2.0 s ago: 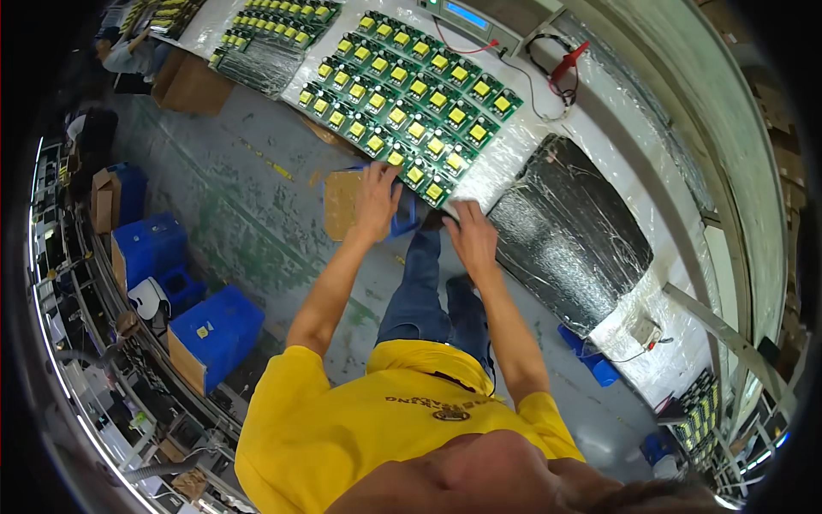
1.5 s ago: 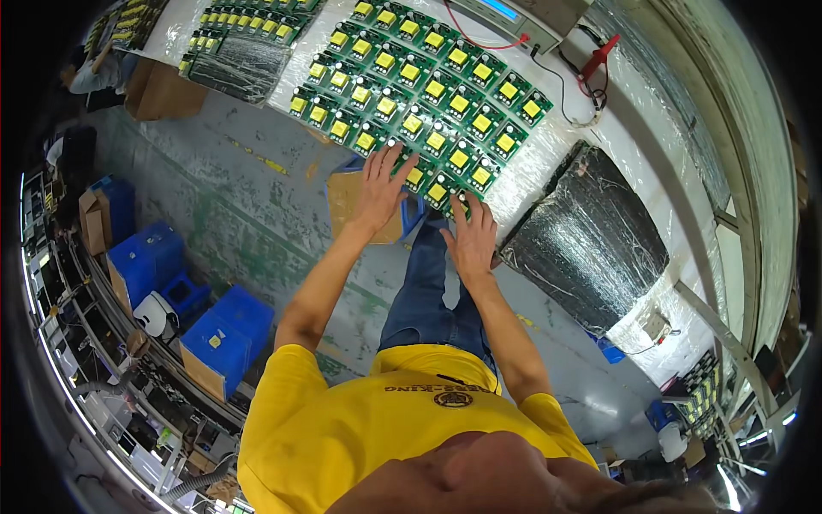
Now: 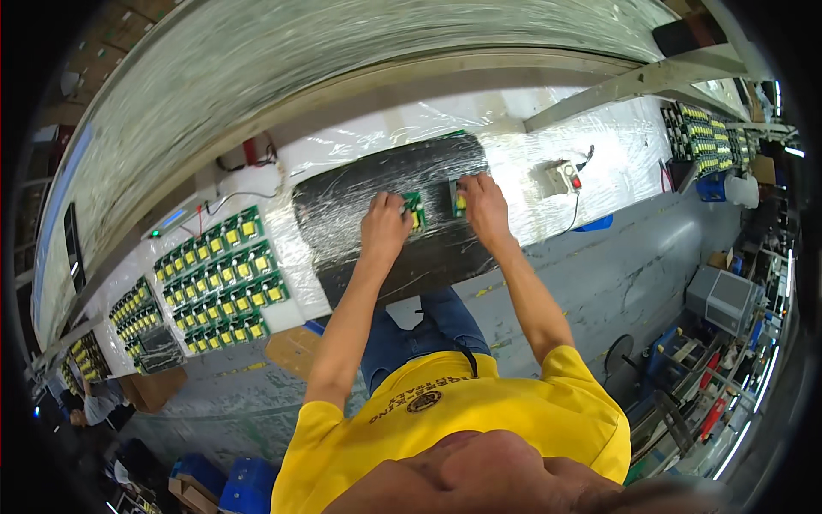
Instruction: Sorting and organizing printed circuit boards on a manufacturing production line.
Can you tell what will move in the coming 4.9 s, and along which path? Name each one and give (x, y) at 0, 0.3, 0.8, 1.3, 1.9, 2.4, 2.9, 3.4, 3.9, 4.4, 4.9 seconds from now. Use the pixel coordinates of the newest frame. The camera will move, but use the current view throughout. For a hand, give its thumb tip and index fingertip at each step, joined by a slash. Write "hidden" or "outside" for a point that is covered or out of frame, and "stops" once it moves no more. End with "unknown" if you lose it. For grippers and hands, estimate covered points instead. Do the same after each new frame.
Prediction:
green circuit board with yellow transformer: (460, 199) (464, 151) stops
green circuit board with yellow transformer: (412, 213) (443, 161) (447, 158) stops
green circuit board with yellow transformer: (274, 292) (274, 292) (274, 292) (274, 292) (274, 292) (274, 292) (285, 289) (346, 246) (409, 160) (421, 159) (421, 159)
green circuit board with yellow transformer: (257, 298) (257, 298) (257, 298) (257, 298) (257, 298) (257, 298) (270, 288) (279, 289) (385, 176) (382, 171) (399, 164)
left hand: (405, 212)/(400, 205) (437, 162)/(432, 152) (452, 178)/(446, 154) (390, 215)/(352, 202) (346, 229)/(306, 228) (273, 296)/(265, 289) (272, 286)/(263, 279) (272, 289)/(267, 283) (382, 178)/(377, 167) (389, 191)/(389, 160) (410, 181)/(407, 152)
right hand: (461, 193)/(461, 183) (462, 152)/(460, 140) (472, 172)/(473, 151) (473, 173)/(483, 157) (470, 169)/(480, 151) (333, 279)/(325, 270) (286, 280)/(284, 271) (357, 236)/(350, 229) (409, 164)/(405, 149) (451, 175)/(468, 146) (442, 172)/(465, 145)

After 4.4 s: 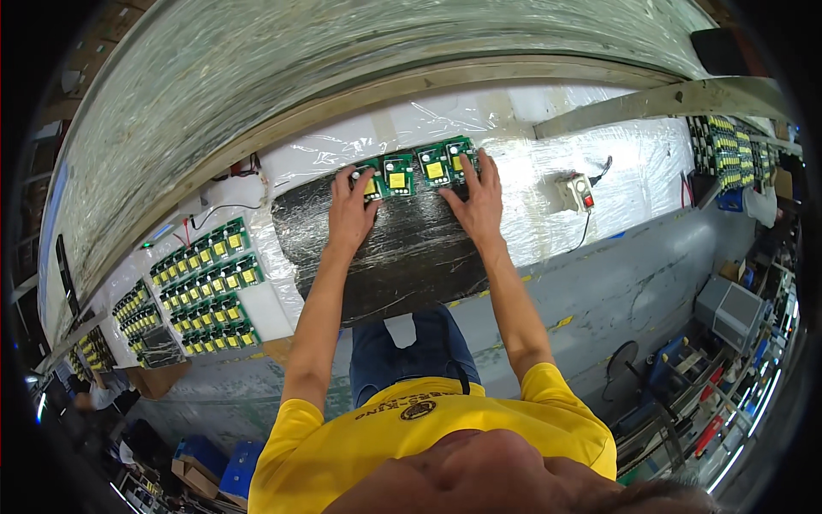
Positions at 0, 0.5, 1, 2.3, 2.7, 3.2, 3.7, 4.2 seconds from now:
green circuit board with yellow transformer: (367, 184) (385, 177) stops
green circuit board with yellow transformer: (249, 274) (249, 274) (249, 274) (253, 266) (307, 279) (353, 190) stops
green circuit board with yellow transformer: (232, 280) (232, 280) (232, 280) (234, 274) (255, 278) (324, 203) (329, 195) (329, 197)
left hand: (376, 203)/(375, 171) (399, 194)/(395, 163) (406, 189)/(395, 157) (248, 263)/(245, 254) (255, 272)/(250, 263) (326, 199)/(320, 185) (344, 211)/(334, 189) (346, 211)/(336, 188)
right hand: (444, 189)/(464, 156) (435, 184)/(461, 155) (439, 186)/(465, 155) (262, 257)/(261, 250) (314, 266)/(313, 258) (354, 192)/(348, 178) (367, 204)/(359, 187) (365, 190)/(366, 165)

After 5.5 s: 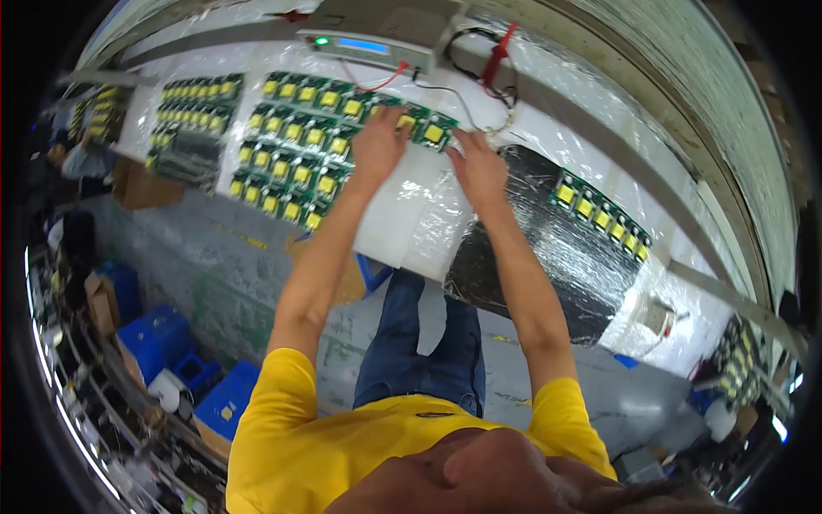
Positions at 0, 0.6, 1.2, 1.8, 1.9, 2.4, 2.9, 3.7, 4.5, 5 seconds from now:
green circuit board with yellow transformer: (434, 132) (475, 167) (539, 176) stops
green circuit board with yellow transformer: (406, 123) (425, 150) (512, 163) stops
green circuit board with yellow transformer: (313, 221) (313, 221) (313, 221) (313, 221) (313, 221) (313, 221) (313, 221) (477, 276) (622, 281) (623, 273)
green circuit board with yellow transformer: (292, 211) (292, 211) (292, 211) (292, 211) (292, 211) (292, 211) (315, 219) (430, 262) (595, 265) (604, 262)
left hand: (403, 127)/(401, 112) (420, 142)/(421, 134) (508, 161)/(509, 139) (516, 199)/(514, 162) (515, 201)/(515, 164) (511, 200)/(518, 167) (321, 221)/(314, 206) (423, 257)/(420, 247) (580, 277)/(592, 258) (586, 274)/(601, 256)
right hand: (449, 153)/(453, 134) (479, 159)/(483, 152) (544, 185)/(556, 173) (622, 240)/(640, 241) (620, 240)/(638, 240) (621, 238)/(641, 235) (362, 241)/(361, 222) (482, 272)/(486, 260) (602, 289)/(619, 278) (603, 283)/(620, 272)

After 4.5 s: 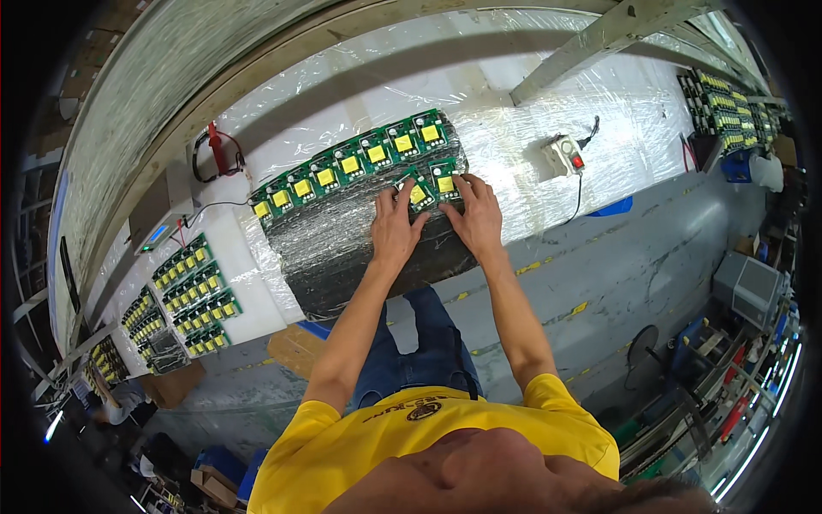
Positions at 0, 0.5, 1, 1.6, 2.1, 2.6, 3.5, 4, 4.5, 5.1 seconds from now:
green circuit board with yellow transformer: (229, 308) (229, 308) (229, 308) (229, 308) (230, 305) (370, 223) (392, 191) stops
green circuit board with yellow transformer: (217, 314) (217, 314) (217, 314) (217, 314) (224, 307) (344, 242) (366, 201) stops
green circuit board with yellow transformer: (213, 281) (213, 281) (213, 281) (213, 281) (213, 281) (213, 281) (213, 281) (213, 281) (212, 284) (263, 270)
green circuit board with yellow transformer: (203, 288) (203, 288) (203, 288) (203, 288) (203, 288) (203, 288) (203, 288) (203, 288) (204, 289) (231, 284)
left hand: (420, 212)/(413, 187) (424, 203)/(420, 176) (426, 208)/(419, 177) (226, 311)/(218, 306) (223, 302)/(220, 299) (339, 236)/(333, 234) (382, 218)/(370, 195) (377, 237)/(362, 212) (210, 281)/(201, 277) (234, 286)/(226, 281)
right hand: (452, 200)/(455, 175) (454, 192)/(456, 168) (462, 191)/(466, 167) (261, 304)/(251, 293) (238, 295)/(236, 292) (377, 219)/(370, 205) (410, 207)/(400, 187) (398, 219)/(391, 197) (226, 283)/(217, 273) (270, 265)/(260, 256)

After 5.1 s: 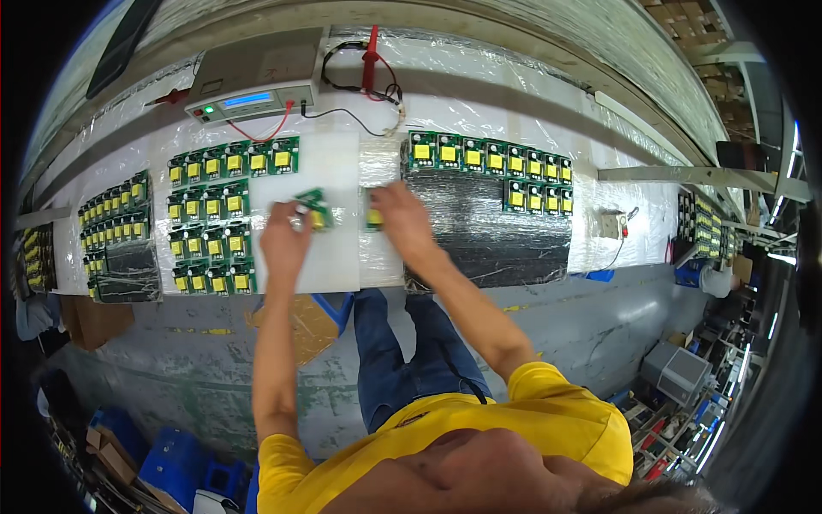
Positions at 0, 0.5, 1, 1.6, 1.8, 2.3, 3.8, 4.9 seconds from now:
green circuit board with yellow transformer: (376, 212) (484, 199) (490, 196) stops
green circuit board with yellow transformer: (313, 212) (462, 199) (468, 192) stops
green circuit board with yellow transformer: (283, 158) (283, 158) (283, 158) (283, 158) (283, 158) (286, 160) (445, 193) (448, 193)
green circuit board with yellow transformer: (258, 162) (258, 162) (258, 162) (258, 162) (258, 162) (265, 157) (416, 192) (421, 192)
green circuit board with yellow transformer: (242, 281) (242, 281) (242, 281) (242, 281) (242, 281) hidden hidden (276, 283)
left hand: (305, 216)/(298, 206) (459, 203)/(455, 186) (465, 214)/(469, 191) (428, 232)/(423, 212) (318, 213)/(311, 202) (265, 147)/(258, 142) (424, 216)/(421, 189) (227, 275)/(223, 270)
right hand: (382, 211)/(374, 196) (484, 213)/(484, 197) (490, 215)/(490, 198) (449, 226)/(450, 208) (370, 216)/(365, 199) (286, 149)/(288, 138) (447, 214)/(447, 196) (278, 281)/(274, 273)

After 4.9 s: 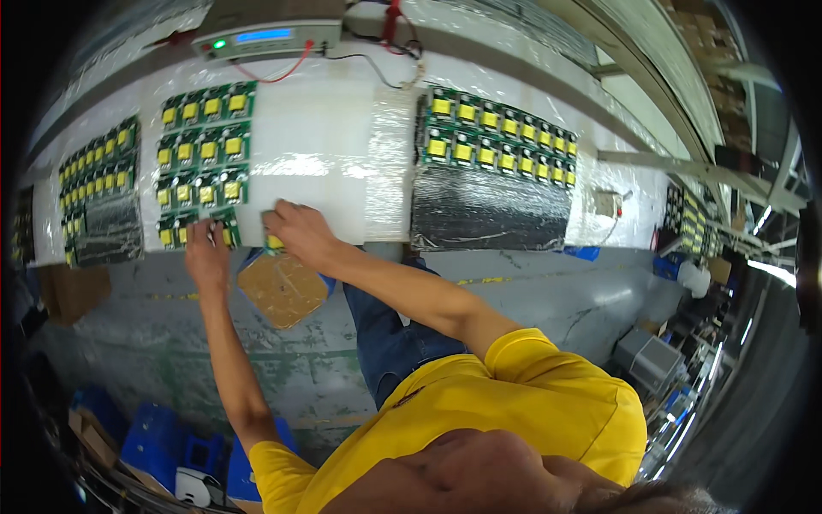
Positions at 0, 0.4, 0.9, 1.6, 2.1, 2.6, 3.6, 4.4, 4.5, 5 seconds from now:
green circuit board with yellow transformer: (274, 234) (516, 232) (549, 221) (562, 206) (561, 206) (567, 205) stops
green circuit board with yellow transformer: (224, 233) (478, 230) (534, 214) (549, 203) stops
green circuit board with yellow transformer: (231, 190) (231, 190) (231, 190) (231, 190) (231, 190) (231, 190) (384, 208) (518, 207) (522, 203) (530, 197)
green circuit board with yellow transformer: (207, 194) (207, 194) (207, 194) (207, 194) (207, 194) (207, 194) (331, 208) (500, 205) (503, 201) (511, 194)
left hand: (217, 228)/(212, 223) (468, 224)/(462, 217) (518, 233)/(524, 213) (538, 218)/(544, 200) (537, 224)/(544, 202) (363, 224)/(355, 212) (317, 207)/(312, 200) (492, 224)/(498, 202) (495, 221)/(501, 200) (503, 213)/(510, 191)
right hand: (275, 232)/(271, 224) (515, 231)/(514, 221) (539, 233)/(549, 216) (551, 220)/(561, 203) (551, 221)/(561, 204) (461, 230)/(460, 214) (384, 204)/(379, 191) (517, 223)/(520, 209) (520, 221)/(523, 207) (529, 216)/(533, 201)

